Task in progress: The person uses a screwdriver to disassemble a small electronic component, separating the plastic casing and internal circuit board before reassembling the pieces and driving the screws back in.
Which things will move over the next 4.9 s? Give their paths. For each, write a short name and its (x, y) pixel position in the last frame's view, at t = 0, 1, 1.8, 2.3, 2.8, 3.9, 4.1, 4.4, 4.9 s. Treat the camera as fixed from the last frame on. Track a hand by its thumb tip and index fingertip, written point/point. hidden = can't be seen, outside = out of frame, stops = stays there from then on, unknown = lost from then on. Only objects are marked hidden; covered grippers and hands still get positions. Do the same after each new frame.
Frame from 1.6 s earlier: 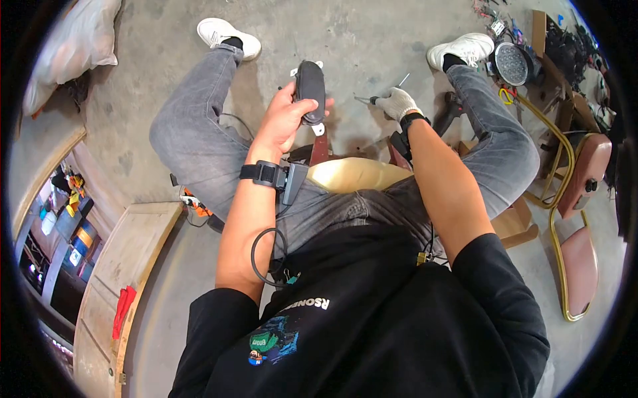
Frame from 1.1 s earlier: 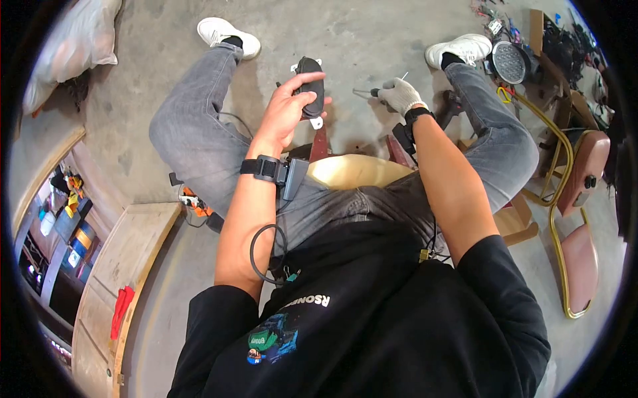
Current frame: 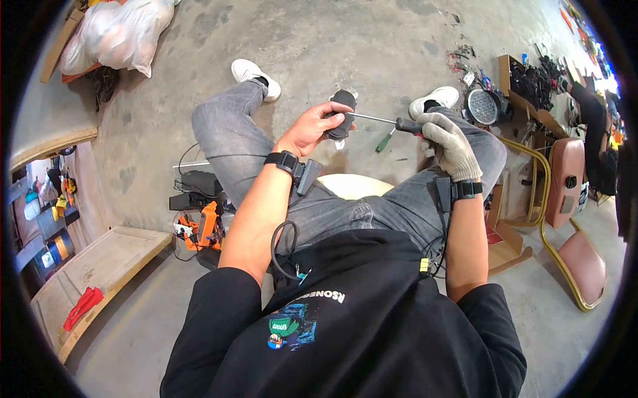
black and red screwdriver: (401, 124) (396, 123) (399, 112) (393, 113) (392, 112) (387, 115) stops
left hand: (343, 115)/(351, 110) (341, 119)/(342, 117) (336, 125)/(339, 104) (339, 131)/(341, 106) (338, 131)/(338, 105) (334, 130)/(335, 104) stops
right hand: (428, 126)/(419, 120) (422, 128)/(416, 119) (426, 120)/(421, 110) (417, 122)/(414, 112) (417, 123)/(414, 111) (410, 124)/(414, 111) stops

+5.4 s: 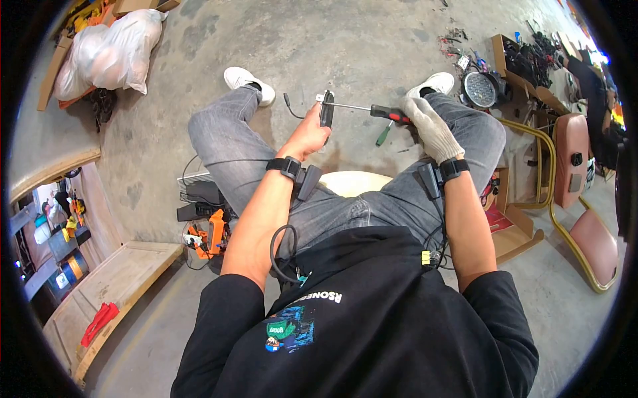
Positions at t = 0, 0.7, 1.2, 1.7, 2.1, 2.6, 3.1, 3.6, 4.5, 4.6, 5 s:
black oval electronic component: (328, 112) (327, 113) (327, 113) (327, 114) (312, 115) (300, 101) (301, 100) (298, 95) (332, 115) stops
black and red screwdriver: (375, 110) (374, 109) (374, 109) (374, 108) (369, 73) (309, 40) (306, 41) (324, 34) (397, 133) stops
left hand: (327, 129)/(326, 103) (326, 129)/(326, 106) (328, 129)/(328, 107) (328, 129)/(328, 110) (314, 122)/(315, 111) (302, 99)/(302, 97) (303, 100)/(296, 101) (299, 92)/(295, 83) (335, 119)/(342, 111) (334, 119)/(341, 112) (336, 119)/(339, 116)
right hand: (403, 109)/(405, 101) (401, 111)/(401, 106) (400, 108)/(400, 105) (398, 112)/(395, 108) (389, 68)/(387, 73) (315, 36)/(319, 41) (309, 39)/(314, 44) (342, 27)/(342, 31) (431, 133)/(419, 130) stops

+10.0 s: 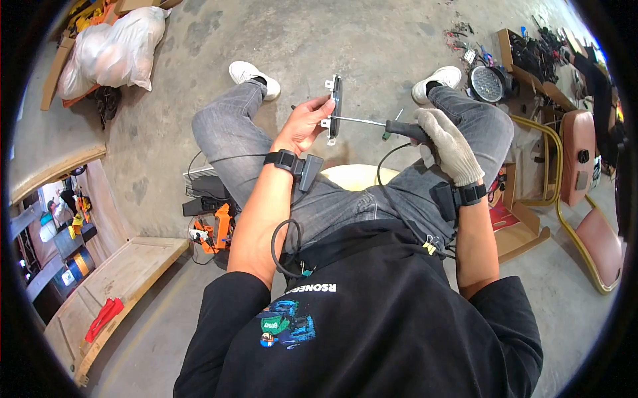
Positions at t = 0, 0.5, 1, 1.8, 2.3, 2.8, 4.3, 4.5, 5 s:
black oval electronic component: (335, 107) (335, 107) (334, 108) (305, 98) (309, 98) (311, 99) (328, 102) stops
black and red screwdriver: (390, 126) (390, 123) (389, 126) (379, 92) (380, 104) (376, 102) (390, 114) stops
left hand: (331, 101)/(338, 100) (330, 101)/(336, 100) (331, 101)/(337, 100) (301, 95)/(312, 89) (312, 102)/(313, 92) (314, 105)/(312, 95) (329, 107)/(335, 100) (330, 107)/(335, 101) (329, 105)/(332, 104)
right hand: (423, 122)/(417, 120) (423, 124)/(418, 118) (422, 122)/(417, 123) (395, 90)/(395, 92) (384, 102)/(390, 103) (381, 100)/(387, 102) (419, 114)/(411, 111) stops

